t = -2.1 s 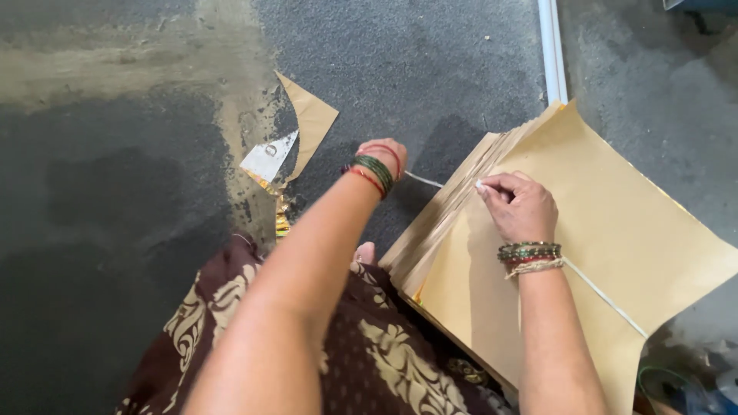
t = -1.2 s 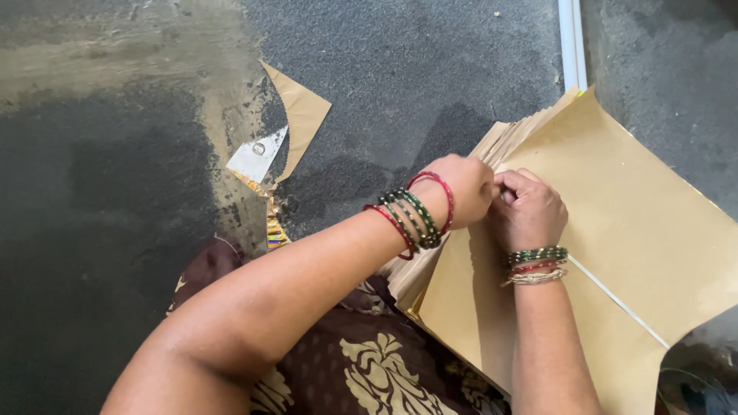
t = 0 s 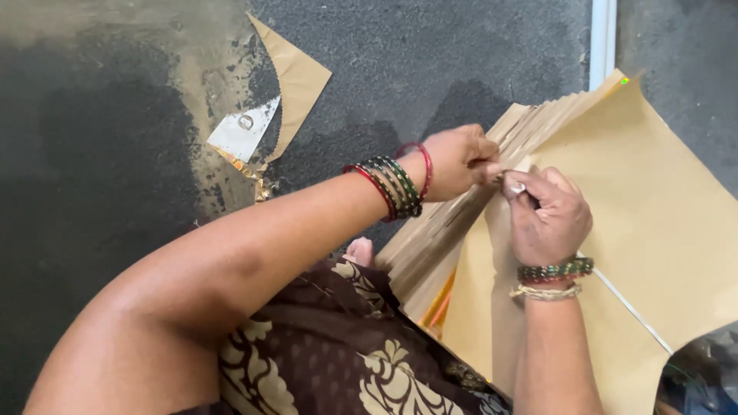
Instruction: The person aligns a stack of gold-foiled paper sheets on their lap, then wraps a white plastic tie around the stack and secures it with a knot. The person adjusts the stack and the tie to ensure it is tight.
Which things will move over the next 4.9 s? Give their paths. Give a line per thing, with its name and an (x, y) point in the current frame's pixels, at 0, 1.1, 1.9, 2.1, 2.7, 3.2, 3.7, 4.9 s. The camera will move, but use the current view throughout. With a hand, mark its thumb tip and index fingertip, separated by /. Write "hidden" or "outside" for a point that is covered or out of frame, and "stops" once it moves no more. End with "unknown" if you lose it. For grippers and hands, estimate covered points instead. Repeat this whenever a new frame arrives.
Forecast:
stack of brown gold-foiled paper sheets: (571, 248) (538, 224) (546, 212) (542, 208) (547, 229) (591, 231) (590, 262) (583, 271)
white plastic tie: (590, 265) (529, 215) (536, 209) (537, 207) (531, 208) (580, 230) (598, 245) (599, 246)
left hand: (479, 176)/(482, 180) (512, 145)/(500, 166) (511, 130)/(504, 147) (510, 126)/(508, 144) (515, 133)/(510, 154) (522, 142)/(518, 157) (521, 136)/(514, 152) (530, 142)/(527, 160)
right hand: (510, 181)/(508, 176) (625, 204)/(617, 217) (630, 155)/(642, 126) unknown

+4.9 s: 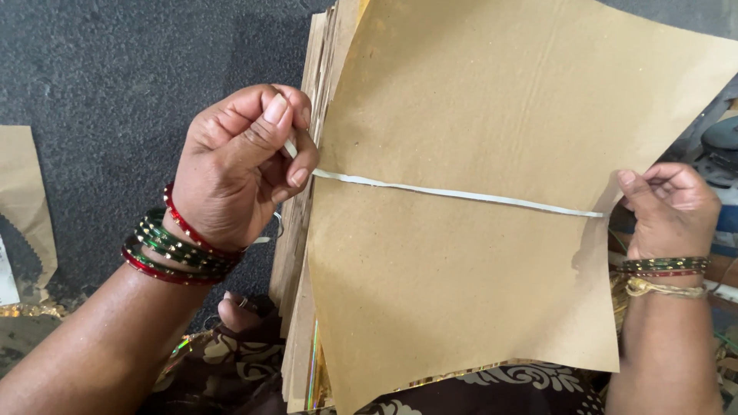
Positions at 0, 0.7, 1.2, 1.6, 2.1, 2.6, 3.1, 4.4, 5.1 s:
stack of brown gold-foiled paper sheets: (467, 190) (465, 190) (385, 189) (369, 205) (379, 206) (359, 215) (350, 217) (367, 215) (368, 220)
white plastic tie: (444, 193) (435, 192) (394, 198) (367, 192) (348, 163) (350, 156) (352, 149) (348, 113) (309, 165)
left hand: (277, 102)/(293, 127) (274, 100)/(290, 123) (273, 102)/(286, 118) (286, 94)/(305, 120) (303, 83)/(326, 110) (301, 76)/(321, 102) (295, 69)/(319, 94) (334, 69)/(352, 94) (288, 107)/(299, 128)

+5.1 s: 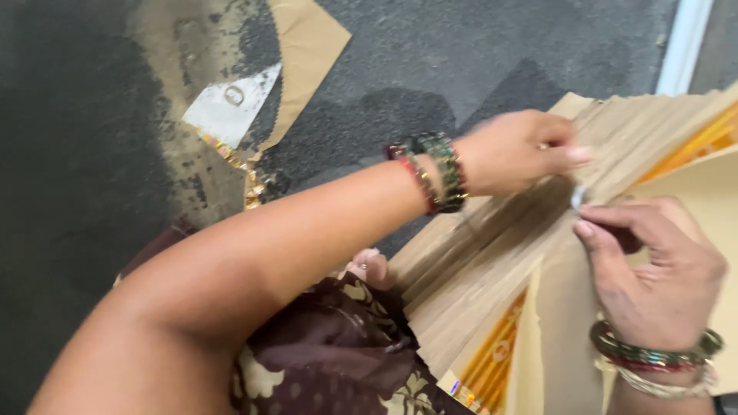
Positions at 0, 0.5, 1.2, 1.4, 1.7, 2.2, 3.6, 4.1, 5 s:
stack of brown gold-foiled paper sheets: (600, 271) (629, 265) (658, 296) (658, 301) (649, 287) (640, 284) (614, 281) (611, 278) (616, 288)
white plastic tie: (578, 203) (577, 202) (565, 204) (699, 365) (583, 203) (574, 206) (581, 230) (592, 231) (584, 242)
left hand: (585, 154)/(562, 170) (716, 323)/outside outside (701, 179)/outside (461, 213)/(443, 176) (461, 183)/(454, 185) (575, 197)/(569, 197) (572, 147)/(583, 184) (606, 189)/(570, 210)
right hand: (584, 222)/(595, 206) (584, 219)/(589, 208) (564, 218)/(576, 221) (577, 219)/(588, 219) (583, 216)/(593, 217) (575, 217)/(586, 216) (565, 224)/(576, 215) (604, 225)/(601, 226) (657, 248)/(630, 264)

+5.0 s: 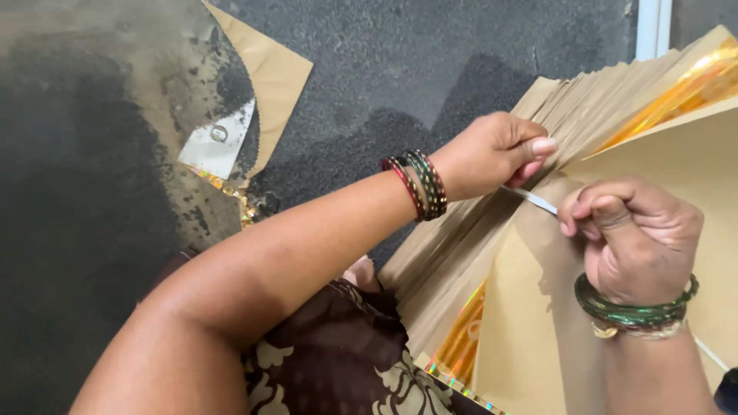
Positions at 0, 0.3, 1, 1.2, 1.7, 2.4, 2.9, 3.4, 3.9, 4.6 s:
stack of brown gold-foiled paper sheets: (577, 242) (588, 244) (605, 239) (601, 236) (594, 235) (566, 250) (569, 247) (566, 238) (562, 226) (568, 221)
white plastic tie: (540, 203) (552, 205) (535, 191) (540, 190) (540, 185) (508, 203) (502, 209) (549, 197) (533, 189) (555, 207)
left hand: (553, 149)/(527, 175) (548, 203)/(542, 175) (513, 178)/(518, 181) (521, 185)/(528, 189) (501, 192)/(519, 164) (525, 184)/(535, 190) (510, 187)/(516, 188) (522, 183)/(514, 176) (526, 180)/(499, 174) (520, 217)/(510, 210)
right hand: (601, 195)/(584, 216) (600, 193)/(579, 213) (576, 185)/(567, 204) (542, 132)/(534, 148) (517, 108)/(521, 113) (535, 192)/(519, 177) (534, 212)/(513, 199) (550, 195)/(531, 199) (566, 204)/(550, 216) (554, 153)/(542, 165)

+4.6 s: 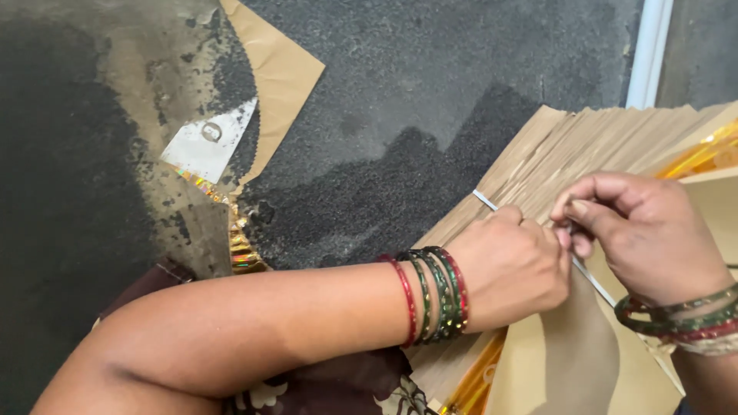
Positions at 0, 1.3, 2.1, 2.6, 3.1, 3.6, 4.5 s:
stack of brown gold-foiled paper sheets: (588, 277) (611, 277) (596, 276) (584, 283) (581, 281) (579, 282) (573, 280)
white plastic tie: (577, 262) (564, 227) (563, 241) (552, 244) (565, 245) (558, 241) (609, 245)
left hand: (546, 270)/(534, 260) (556, 236)/(574, 165) (550, 239)/(558, 201) (510, 247)/(524, 229) (533, 234)/(562, 224) (528, 220)/(553, 205) (600, 219)/(595, 209)
right hand: (574, 205)/(562, 214) (576, 243)/(573, 215) (575, 249)/(581, 250) (590, 252)/(594, 257) (587, 248)/(592, 257) (586, 246)/(594, 260) (588, 243)/(597, 255)

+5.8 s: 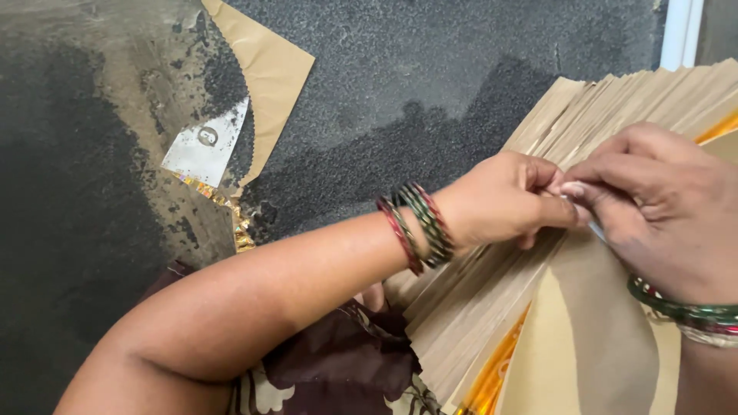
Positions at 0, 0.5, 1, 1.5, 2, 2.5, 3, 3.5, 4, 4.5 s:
stack of brown gold-foiled paper sheets: (594, 254) (615, 251) (619, 252) (626, 254) (619, 250) (625, 255) (618, 251) (619, 252) (619, 255) (616, 250)
white plastic tie: (593, 226) (591, 219) (588, 218) (576, 206) (567, 213) (572, 212) (561, 211) (571, 214) stops
left hand: (577, 215)/(579, 218) (569, 199)/(562, 184) (560, 210)/(581, 180) (556, 206)/(555, 193) (547, 194)/(550, 201) (561, 197)/(550, 191) (547, 196)/(545, 203) (565, 203)/(548, 194) (561, 205)/(547, 198) (555, 196)/(550, 200)
right hand: (581, 189)/(570, 176) (597, 170)/(598, 158) (601, 176)/(592, 161) (574, 187)/(573, 179) (588, 180)/(572, 164) (575, 203)/(573, 185) (576, 201)/(573, 182) (579, 201)/(582, 188) (581, 198)/(575, 184) (582, 192)/(573, 179)

